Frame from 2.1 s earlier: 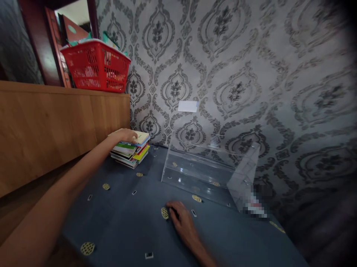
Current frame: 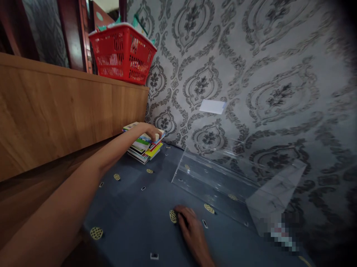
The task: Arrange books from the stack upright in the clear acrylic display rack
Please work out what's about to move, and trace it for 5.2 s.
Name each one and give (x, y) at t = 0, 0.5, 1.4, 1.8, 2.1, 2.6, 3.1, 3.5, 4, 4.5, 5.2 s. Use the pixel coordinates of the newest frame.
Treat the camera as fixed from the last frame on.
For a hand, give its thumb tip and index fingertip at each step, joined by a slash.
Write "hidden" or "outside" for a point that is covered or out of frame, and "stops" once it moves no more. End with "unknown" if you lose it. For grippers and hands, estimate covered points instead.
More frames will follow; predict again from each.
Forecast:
cream and green paperback book: (143, 131) (144, 131) (145, 135) (145, 138) (147, 143) (146, 148) (146, 160) (146, 165) (146, 182) (152, 195) (164, 207)
left hand: (158, 140)/(158, 137) (148, 147)/(153, 140) (145, 147)/(147, 146) (141, 149)/(147, 141) (141, 153)/(149, 145) (139, 160)/(150, 148) (141, 167)/(151, 157) (139, 172)/(154, 163) (144, 195)/(152, 186) (152, 214)/(162, 205) (170, 223)/(176, 206)
right hand: (178, 213)/(172, 211) (178, 214)/(172, 212) (178, 214)/(172, 212) (178, 215)/(173, 213) (179, 215)/(172, 213) (179, 215)/(173, 213) (179, 214)/(173, 213) (179, 214)/(172, 213) (179, 214)/(172, 213) (182, 211)/(175, 204) (184, 212)/(180, 200)

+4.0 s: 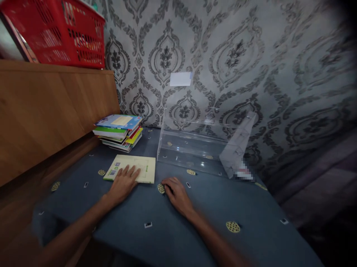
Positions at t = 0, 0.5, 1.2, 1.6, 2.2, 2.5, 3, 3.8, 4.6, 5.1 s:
cream and green paperback book: (131, 168) (139, 178) (150, 185) (150, 185) (156, 196) (161, 202) (176, 228) (176, 226) (178, 223) (178, 216)
left hand: (134, 180)/(140, 171) (144, 193)/(151, 183) (160, 195)/(164, 180) (141, 170)/(143, 163) (146, 176)/(150, 171) (151, 180)/(155, 175) (183, 185)/(185, 180) (155, 193)/(158, 186) (164, 184)/(167, 178) (189, 249)/(194, 221)
right hand: (165, 185)/(160, 186) (167, 182)/(161, 178) (171, 182)/(166, 174) (171, 182)/(166, 173) (178, 200)/(175, 186) (184, 206)/(180, 192) (197, 225)/(191, 213) (165, 196)/(164, 181) (188, 188)/(183, 182) (188, 184)/(182, 181)

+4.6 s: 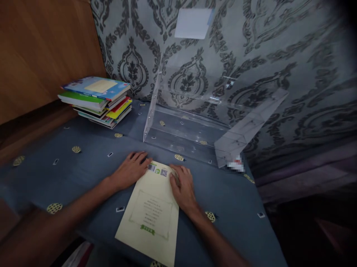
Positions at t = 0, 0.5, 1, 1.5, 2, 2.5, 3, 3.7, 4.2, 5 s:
cream and green paperback book: (153, 206) (154, 201) (144, 196) (143, 185) (144, 186) (145, 187) (144, 187) (150, 208) (153, 211) (165, 217)
left hand: (146, 167)/(151, 160) (158, 234)/(170, 207) (138, 256)/(149, 252) (170, 193)/(170, 175) (172, 190)/(168, 177) (143, 176)/(148, 167) (130, 170)/(136, 166) (130, 197)/(132, 186) (135, 209)/(123, 211) (145, 198)/(152, 193)
right hand: (171, 174)/(167, 167) (172, 170)/(166, 165) (178, 169)/(174, 162) (189, 173)/(182, 166) (192, 172)/(184, 164) (177, 185)/(170, 179) (113, 233)/(114, 220) (134, 259)/(136, 234) (136, 254)/(139, 228) outside/(171, 248)

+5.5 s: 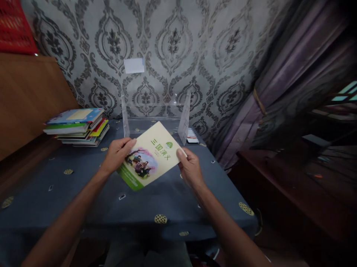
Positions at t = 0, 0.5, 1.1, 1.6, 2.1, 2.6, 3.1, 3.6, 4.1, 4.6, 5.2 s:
cream and green paperback book: (150, 155) (144, 174) (145, 175) (145, 175) (145, 176) (144, 175) (144, 175) (145, 173) stops
left hand: (136, 141)/(128, 152) (137, 160)/(131, 166) (147, 162)/(151, 157) (145, 151)/(148, 150) (153, 157)/(153, 154) (163, 161)/(160, 153) (163, 158)/(160, 155) (144, 158)/(148, 153) (144, 158)/(148, 153) (144, 158)/(147, 153) (140, 156)/(144, 152)
right hand: (176, 150)/(170, 153) (157, 146)/(160, 154) (161, 147)/(160, 148) (160, 148)/(159, 148) (164, 147)/(165, 147) (167, 146)/(166, 146) (165, 147)/(164, 146) (159, 151)/(157, 143) (153, 174)/(154, 160) (151, 201)/(153, 168) (153, 198)/(151, 173)

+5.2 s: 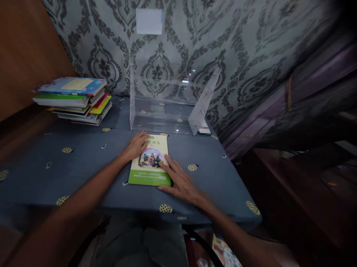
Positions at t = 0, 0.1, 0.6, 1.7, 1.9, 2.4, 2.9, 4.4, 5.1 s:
cream and green paperback book: (151, 158) (150, 156) (147, 152) (148, 152) (148, 152) (154, 154) (155, 153) (142, 160) (142, 161)
left hand: (146, 141)/(150, 137) (144, 139)/(148, 136) (141, 137)/(146, 135) (135, 134)/(138, 129) (134, 132)/(133, 126) (139, 133)/(138, 131) (144, 135)/(144, 132) (166, 151)/(165, 149) (167, 153)/(165, 150)
right hand: (158, 187)/(158, 162) (157, 185)/(157, 162) (145, 181)/(144, 161) (151, 146)/(154, 137) (152, 146)/(155, 137) (156, 146)/(158, 137) (171, 135)/(170, 130) (173, 139)/(170, 142) (173, 138)/(170, 140)

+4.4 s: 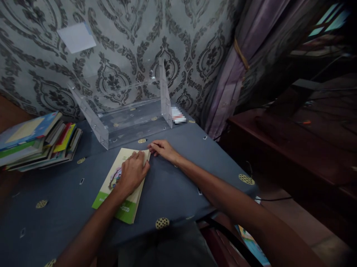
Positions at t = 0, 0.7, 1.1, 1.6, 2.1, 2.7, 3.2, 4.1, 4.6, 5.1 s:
cream and green paperback book: (123, 181) (124, 182) (124, 182) (124, 182) (123, 182) (125, 182) (127, 173) (129, 165) stops
left hand: (145, 161)/(145, 157) (147, 162)/(145, 159) (146, 161)/(145, 159) (145, 160)/(145, 160) (147, 162)/(145, 160) (131, 220)/(139, 180) (142, 200)/(144, 178) (144, 186)/(145, 172) (142, 184)/(145, 173) (138, 183)/(145, 176)
right hand: (148, 145)/(147, 149) (148, 144)/(146, 146) (149, 145)/(146, 147) (150, 144)/(146, 147) (149, 147)/(146, 150) (147, 153)/(146, 157) (143, 157)/(139, 152) (143, 155)/(139, 154) (139, 163)/(139, 166) (138, 174)/(145, 175)

